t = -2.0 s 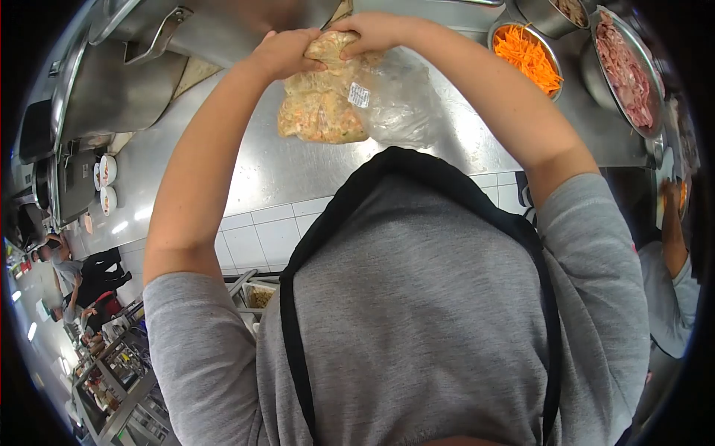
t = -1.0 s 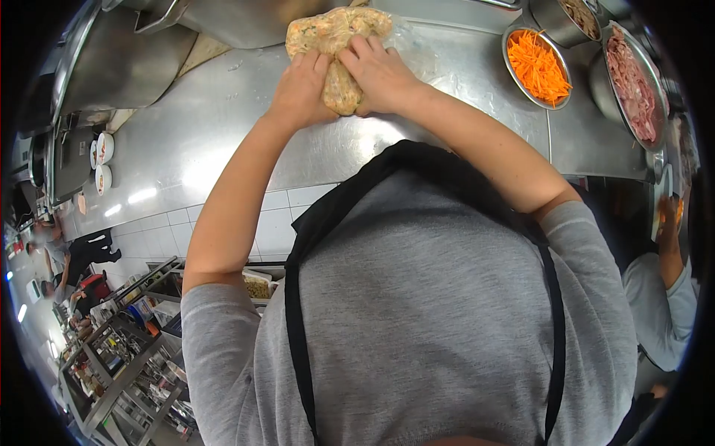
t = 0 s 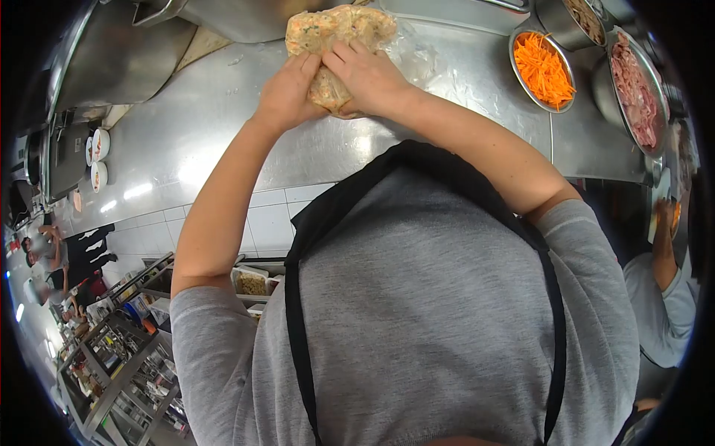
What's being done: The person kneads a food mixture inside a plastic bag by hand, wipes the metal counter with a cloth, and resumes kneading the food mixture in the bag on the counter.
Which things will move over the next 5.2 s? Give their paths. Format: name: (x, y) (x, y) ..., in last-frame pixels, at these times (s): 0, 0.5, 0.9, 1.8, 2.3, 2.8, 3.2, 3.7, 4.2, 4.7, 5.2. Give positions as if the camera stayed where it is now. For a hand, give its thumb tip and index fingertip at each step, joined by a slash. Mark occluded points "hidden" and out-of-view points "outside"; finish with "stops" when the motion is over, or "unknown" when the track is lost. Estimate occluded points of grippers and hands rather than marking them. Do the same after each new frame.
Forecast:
clear plastic bag of food mixture: (335, 56) (336, 61) (337, 67) (345, 69) (346, 73) (350, 72) (348, 71) (354, 80) stops
left hand: (325, 104)/(320, 64) (328, 102)/(326, 74) (336, 112)/(327, 64) (343, 105)/(337, 77) (342, 106)/(336, 79) (338, 106)/(334, 78) (343, 103)/(335, 78) (335, 105)/(335, 82) (336, 98)/(335, 79) (359, 103)/(349, 75) (351, 112)/(347, 87)
right hand: (343, 104)/(332, 63) (355, 92)/(348, 51) (365, 98)/(345, 71) (361, 104)/(348, 71) (373, 95)/(357, 68) (375, 93)/(367, 67) (372, 94)/(366, 68) (385, 84)/(377, 66) (371, 99)/(368, 68) (376, 100)/(363, 67) (378, 108)/(366, 77)

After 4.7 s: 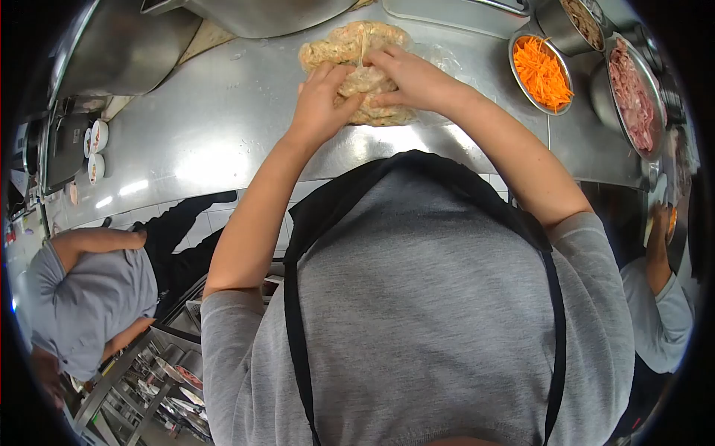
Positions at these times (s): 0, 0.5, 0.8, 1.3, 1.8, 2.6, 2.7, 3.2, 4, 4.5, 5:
clear plastic bag of food mixture: (357, 74) (358, 77) (359, 75) (361, 80) (361, 79) (371, 81) (373, 82) (361, 75) (366, 58) (366, 56) (375, 59)
left hand: (361, 98)/(352, 71) (353, 106)/(350, 82) (354, 98)/(352, 79) (342, 104)/(334, 84) (346, 104)/(338, 81) (365, 114)/(363, 78) (374, 115)/(373, 75) (366, 79)/(361, 48) (358, 101)/(360, 58) (360, 93)/(358, 62) (373, 108)/(369, 65)
right hand: (378, 96)/(366, 63) (379, 103)/(369, 73) (371, 101)/(365, 71) (388, 95)/(382, 66) (377, 90)/(392, 68) (397, 105)/(380, 77) (397, 103)/(377, 77) (385, 107)/(379, 57) (390, 103)/(377, 49) (393, 101)/(382, 52) (393, 103)/(385, 61)

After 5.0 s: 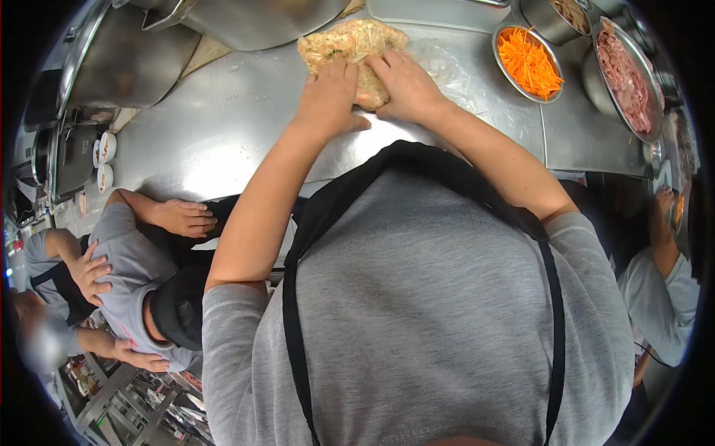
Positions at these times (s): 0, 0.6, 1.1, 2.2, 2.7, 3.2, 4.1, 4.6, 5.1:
clear plastic bag of food mixture: (360, 61) (362, 58) (366, 60) (380, 55) (340, 21) (344, 18) (329, 81) (326, 86) (339, 85)
left hand: (362, 109)/(354, 67) (358, 95)/(359, 63) (351, 95)/(358, 66) (374, 21)/(367, 23) outside outside (281, 92)/(282, 89) (316, 84)/(293, 37) (337, 82)/(318, 45)
right hand: (381, 103)/(370, 63) (402, 112)/(380, 62) (431, 86)/(422, 33) (438, 52)/(429, 28) outside outside (319, 65)/(318, 19) (334, 84)/(318, 35) (353, 78)/(336, 35)

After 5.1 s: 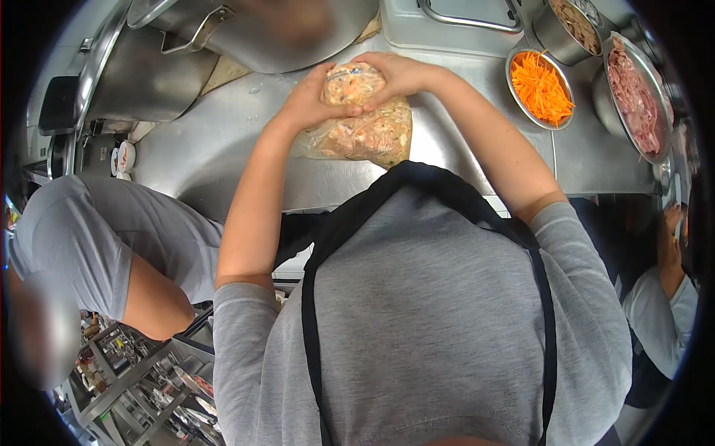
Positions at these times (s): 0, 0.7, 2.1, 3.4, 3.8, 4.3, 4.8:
clear plastic bag of food mixture: (357, 115) (366, 115) (364, 116) (365, 109) (363, 112) (374, 112) (376, 114)
left hand: (355, 113)/(336, 73) (362, 106)/(355, 69) (355, 90)/(349, 61) (355, 82)/(350, 84) (357, 66)/(355, 84) (371, 117)/(367, 54) (383, 117)/(369, 62)
right hand: (371, 109)/(353, 63) (378, 104)/(369, 70) (372, 90)/(355, 65) (390, 104)/(383, 47) (372, 114)/(362, 52) (380, 122)/(367, 57) (384, 121)/(374, 74)

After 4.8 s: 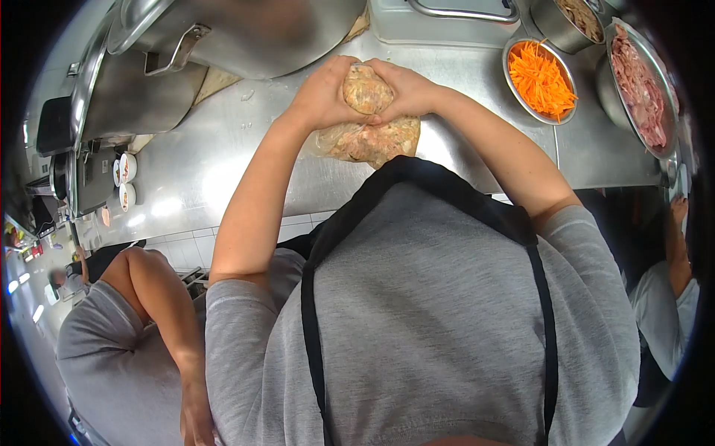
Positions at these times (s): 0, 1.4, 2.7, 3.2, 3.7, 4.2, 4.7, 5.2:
clear plastic bag of food mixture: (368, 117) (389, 150) (376, 154) (379, 135) (378, 127) (377, 132) (379, 137) (377, 138)
left hand: (374, 121)/(357, 63) (374, 147)/(353, 119) (365, 117)/(338, 100) (353, 122)/(334, 92) (357, 107)/(340, 88) (362, 110)/(346, 85) (362, 117)/(351, 88) (327, 141)/(330, 100)
right hand: (376, 124)/(363, 74) (402, 130)/(353, 96) (385, 138)/(354, 96) (365, 118)/(349, 84) (369, 101)/(354, 71) (367, 104)/(355, 79) (368, 112)/(361, 87) (381, 123)/(355, 87)

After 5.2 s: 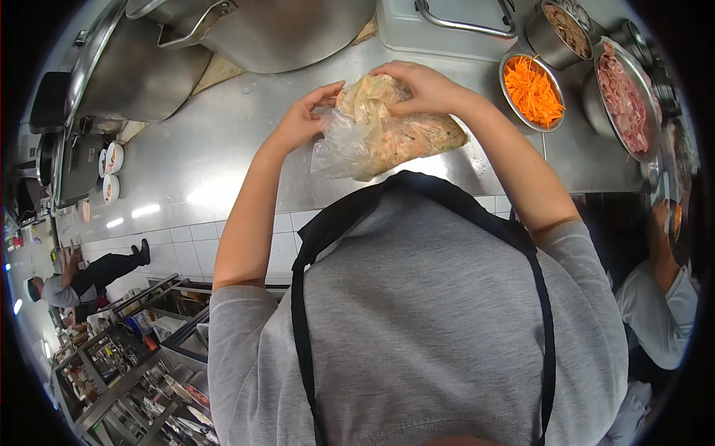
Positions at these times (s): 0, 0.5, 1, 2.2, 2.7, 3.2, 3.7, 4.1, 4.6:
clear plastic bag of food mixture: (389, 125) (377, 122) (382, 115) (385, 108) (381, 111) (388, 106) (396, 108) (388, 90) (403, 69)
left hand: (339, 125)/(345, 86) (351, 111)/(356, 80) (366, 102)/(360, 74) (358, 91)/(358, 65) (359, 91)/(364, 66) (352, 89)/(353, 63) (376, 92)/(378, 101) (310, 61)/(303, 46) (371, 52)/(338, 13)
right hand: (395, 111)/(372, 75) (386, 102)/(371, 73) (391, 94)/(379, 62) (400, 82)/(385, 55) (386, 84)/(372, 61) (391, 79)/(382, 53) (383, 138)/(382, 70) (374, 55)/(374, 47) (450, 20)/(443, 22)

